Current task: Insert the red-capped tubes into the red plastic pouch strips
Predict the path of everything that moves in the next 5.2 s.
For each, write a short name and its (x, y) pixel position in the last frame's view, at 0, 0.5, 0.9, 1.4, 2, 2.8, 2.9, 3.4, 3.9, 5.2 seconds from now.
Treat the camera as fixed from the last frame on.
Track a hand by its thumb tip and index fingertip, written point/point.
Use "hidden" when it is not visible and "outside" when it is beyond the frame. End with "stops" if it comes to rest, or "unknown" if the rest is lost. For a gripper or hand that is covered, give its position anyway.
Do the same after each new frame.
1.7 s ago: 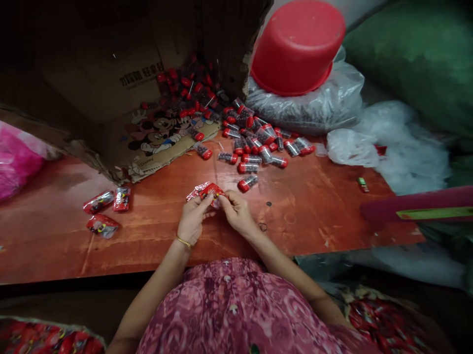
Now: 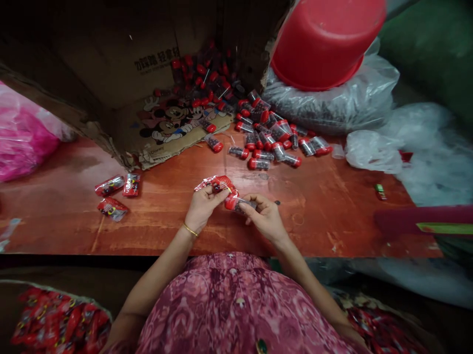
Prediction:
red-capped clear tube: (240, 204) (243, 195) (237, 196) (229, 190) hidden hidden hidden hidden hidden hidden
red printed plastic pouch: (224, 188) (230, 179) (222, 186) (219, 184) (186, 190) (130, 206) stops
red-capped clear tube: (258, 164) (258, 164) (258, 164) (258, 164) (258, 164) (241, 180) (241, 180) (243, 180) hidden (251, 194)
red printed plastic pouch: hidden hidden hidden hidden (211, 187) (213, 182) (214, 183) (219, 178) (229, 180) (217, 186)
left hand: (232, 191)/(230, 190) (233, 192)/(227, 192) (231, 193)/(226, 194) (231, 191)/(231, 193) (190, 191)/(196, 193) (217, 188)/(217, 185) (215, 188)/(217, 184) (212, 183)/(211, 178) (216, 185)/(214, 178) (214, 181)/(212, 189)
right hand: (241, 203)/(242, 203) (244, 196)/(243, 195) (239, 197)/(240, 196) (233, 196)/(233, 194) (218, 186)/(224, 186) (239, 184)/(244, 176) (240, 184)/(242, 178) (220, 181)/(222, 194) (232, 179)/(234, 191) (245, 198)/(247, 196)

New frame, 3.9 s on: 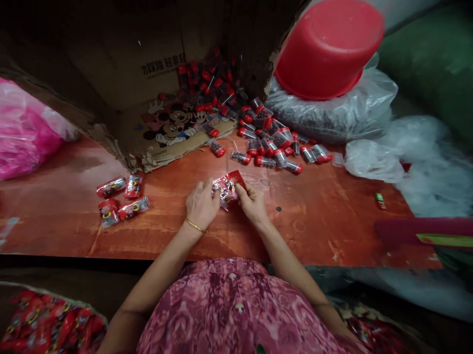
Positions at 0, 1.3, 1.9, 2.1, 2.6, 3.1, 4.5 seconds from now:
red-capped clear tube: hidden (253, 200) (240, 212) (240, 210) (237, 206) (224, 198) hidden
red printed plastic pouch: (231, 185) (220, 191) (223, 193) (223, 194) (219, 194) (214, 192) (130, 199)
left hand: (219, 190)/(217, 182) (218, 186)/(215, 194) (220, 188)/(222, 195) (220, 191)/(221, 196) (228, 197)/(223, 192) (222, 195)/(222, 197) (225, 189)/(225, 183)
right hand: (235, 184)/(236, 196) (248, 204)/(249, 202) (238, 216)/(238, 217) (236, 214)/(238, 215) (232, 208)/(232, 207) (223, 205)/(227, 205) (235, 196)/(232, 190)

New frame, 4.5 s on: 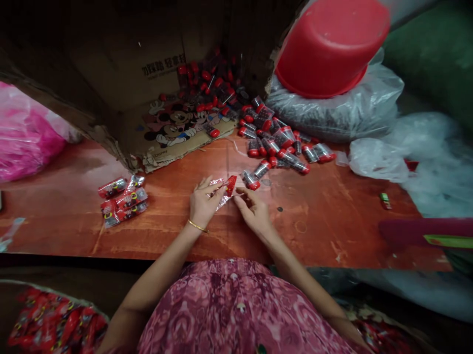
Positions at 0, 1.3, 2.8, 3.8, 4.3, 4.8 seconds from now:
red-capped clear tube: (251, 180) (239, 192) (226, 202) (218, 197) hidden hidden
red printed plastic pouch: (228, 189) (215, 193) (211, 193) (206, 191) (198, 192) (168, 194)
left hand: (225, 189)/(225, 183) (212, 186)/(216, 188) (220, 190)/(220, 192) (211, 190)/(220, 196) (216, 196)/(216, 197) (182, 194)/(184, 199)
right hand: (235, 196)/(232, 190) (245, 199)/(241, 187) (224, 210)/(223, 196) (215, 206)/(217, 188) (204, 208)/(209, 194) (204, 195)/(214, 188)

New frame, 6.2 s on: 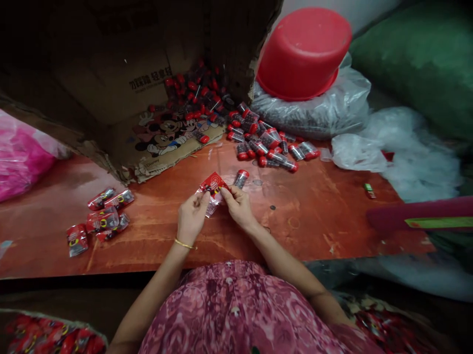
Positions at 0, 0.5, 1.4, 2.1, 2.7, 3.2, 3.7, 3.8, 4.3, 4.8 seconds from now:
red-capped clear tube: (240, 180) (240, 180) (243, 212) (225, 203) (224, 195) hidden hidden hidden hidden hidden
red printed plastic pouch: (212, 185) (214, 192) (213, 198) (212, 193) (214, 187) (204, 190) (135, 202) (127, 208) (137, 203) (131, 194)
red-capped clear tube: hidden hidden (240, 153) (240, 153) (240, 153) (240, 153) (241, 150) (241, 152) (234, 174) (235, 173)
left hand: (212, 194)/(213, 194) (219, 190)/(217, 194) (217, 191)/(219, 194) (223, 192)/(221, 194) (227, 193)/(228, 190) (217, 190)/(219, 190) (142, 201)/(152, 193) (122, 209)/(137, 196) (142, 204)/(148, 191) (165, 201)/(169, 191)
right hand: (221, 189)/(221, 199) (229, 187)/(228, 200) (244, 210)/(240, 212) (232, 198)/(231, 202) (226, 201)/(228, 199) (222, 199)/(224, 197) (235, 159)/(239, 152) (239, 156)/(242, 147) (233, 189)/(235, 180) (211, 196)/(211, 193)

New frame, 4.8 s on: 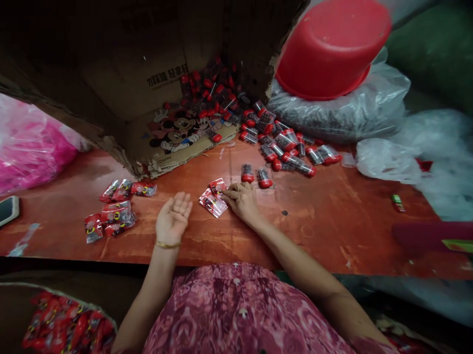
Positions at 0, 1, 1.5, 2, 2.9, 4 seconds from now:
red-capped clear tube: (247, 174) (247, 174) (245, 175) (250, 212) (235, 200) hidden
red printed plastic pouch: (217, 189) (221, 190) (217, 188) (223, 191) (221, 191) (143, 203)
left hand: (175, 198)/(179, 188) (226, 191)/(226, 195) (216, 184)/(217, 189) (224, 187)/(223, 194) (231, 192)/(229, 193) (192, 190)/(196, 188)
right hand: (221, 195)/(221, 192) (227, 193)/(230, 204) (248, 173)/(240, 168) (251, 212)/(245, 213) (232, 200)/(233, 202) (267, 183)/(257, 175)

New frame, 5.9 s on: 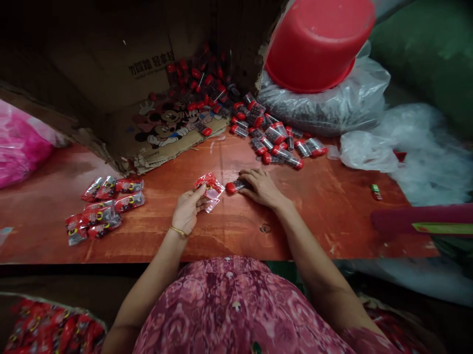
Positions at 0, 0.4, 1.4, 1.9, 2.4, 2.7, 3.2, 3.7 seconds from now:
red-capped clear tube: (237, 186) (239, 187) (229, 201) (226, 198) (208, 194) hidden hidden hidden
red printed plastic pouch: (210, 188) (210, 188) (208, 189) (212, 186) (195, 187) (193, 186) (141, 203) (136, 214)
red-capped clear tube: (262, 151) (262, 151) (262, 151) (262, 151) (262, 151) (262, 151) (261, 153) (250, 174)
left hand: (210, 183)/(207, 190) (206, 183)/(206, 188) (213, 189)/(213, 193) (223, 197)/(217, 192) (207, 185)/(211, 188) (202, 187)/(206, 194) (136, 194)/(142, 195) (194, 199)/(196, 196)
right hand: (237, 190)/(237, 178) (241, 191)/(239, 191) (232, 198)/(232, 202) (234, 195)/(230, 197) (214, 199)/(213, 198) (198, 197)/(208, 201) (264, 164)/(268, 158) (245, 180)/(251, 168)

